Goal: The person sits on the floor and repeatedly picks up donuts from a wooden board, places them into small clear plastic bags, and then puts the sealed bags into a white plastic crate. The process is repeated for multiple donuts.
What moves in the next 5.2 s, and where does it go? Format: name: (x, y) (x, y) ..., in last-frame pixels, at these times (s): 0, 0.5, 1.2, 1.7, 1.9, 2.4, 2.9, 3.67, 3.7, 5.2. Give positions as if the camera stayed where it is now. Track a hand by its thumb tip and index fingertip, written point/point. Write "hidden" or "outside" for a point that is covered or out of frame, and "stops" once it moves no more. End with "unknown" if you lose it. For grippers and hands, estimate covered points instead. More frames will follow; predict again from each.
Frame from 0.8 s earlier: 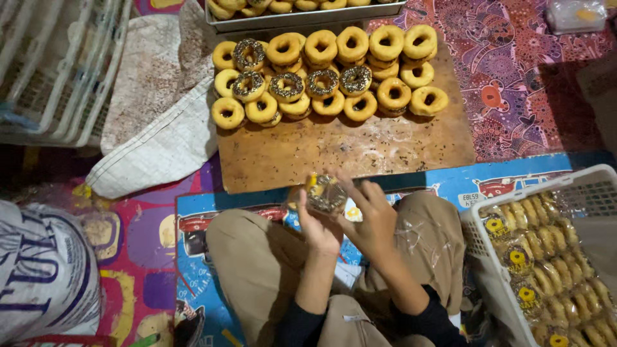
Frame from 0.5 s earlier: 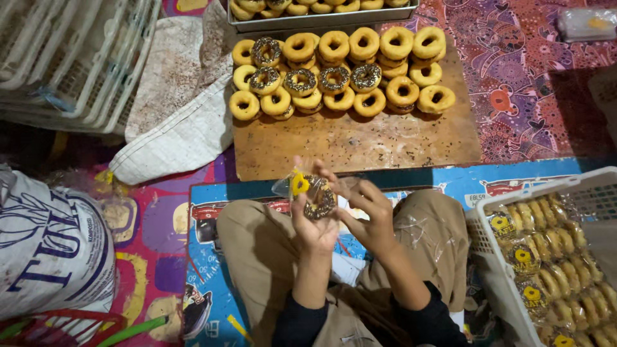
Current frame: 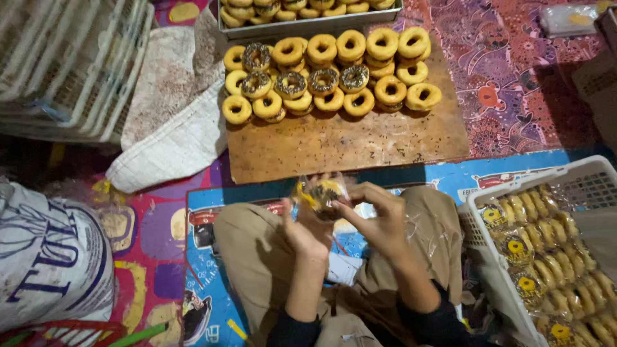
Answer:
chocolate sprinkle donut: (324, 198) (339, 229) (340, 228) (266, 215) (265, 244) (304, 194) (305, 186) stops
chocolate sprinkle donut: (354, 78) (354, 78) (354, 78) (354, 78) (354, 78) (354, 78) (354, 78) (332, 179) (329, 187) (306, 242)
clear plastic bag with yellow logo: (310, 194) (335, 220) (340, 234) (266, 217) (264, 250) (304, 196) (304, 188) stops
clear plastic bag with yellow logo: hidden hidden hidden hidden hidden hidden (366, 176) (283, 174) (286, 176) (307, 239)
left hand: (295, 202)/(316, 182) (332, 221)/(320, 195) (320, 237)/(319, 233) (250, 216)/(247, 215) (251, 247)/(248, 249) (297, 186)/(283, 174) (346, 192)/(317, 171) (267, 174)/(274, 160) (272, 176)/(277, 161) (283, 201)/(282, 201)
right hand: (333, 204)/(342, 197) (350, 218)/(337, 188) (360, 230)/(348, 224) (284, 212)/(285, 215) (280, 242)/(282, 252) (331, 211)/(333, 208) (346, 208)/(349, 178) (338, 194)/(344, 164) (335, 205)/(341, 174) (384, 207)/(381, 186)

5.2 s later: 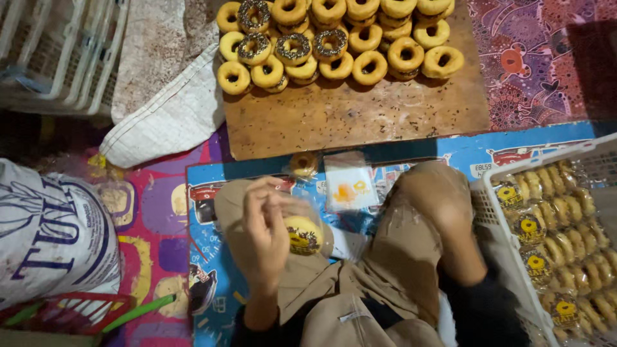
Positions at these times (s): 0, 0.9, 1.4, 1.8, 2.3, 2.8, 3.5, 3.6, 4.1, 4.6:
chocolate sprinkle donut: (301, 236) (305, 168) (301, 163) stops
chocolate sprinkle donut: (330, 44) (330, 44) (330, 44) (330, 44) (320, 131) (305, 153) (335, 199) (340, 208) (280, 203) (284, 215)
clear plastic bag with yellow logo: (303, 233) (305, 170) (301, 165) stops
clear plastic bag with yellow logo: hidden hidden (369, 165) (257, 157) (264, 150) (280, 151) (330, 207) (336, 214) (280, 195) (283, 222)
left hand: (275, 188)/(275, 187) (293, 165)/(284, 164) (382, 185)/(387, 175) (233, 150)/(245, 144) (240, 149)/(252, 135) (289, 155)/(290, 131) (337, 220)/(327, 217) (330, 222)/(320, 212) (263, 174)/(260, 177) (263, 208)/(249, 202)
right hand: (388, 186)/(386, 163) (345, 171)/(348, 162) (369, 189)/(363, 170) (317, 92)/(324, 85) (326, 147)/(339, 116) (321, 175)/(321, 162) (345, 236)/(342, 224) (344, 228)/(334, 224) (301, 182)/(302, 178) (294, 231)/(294, 209)

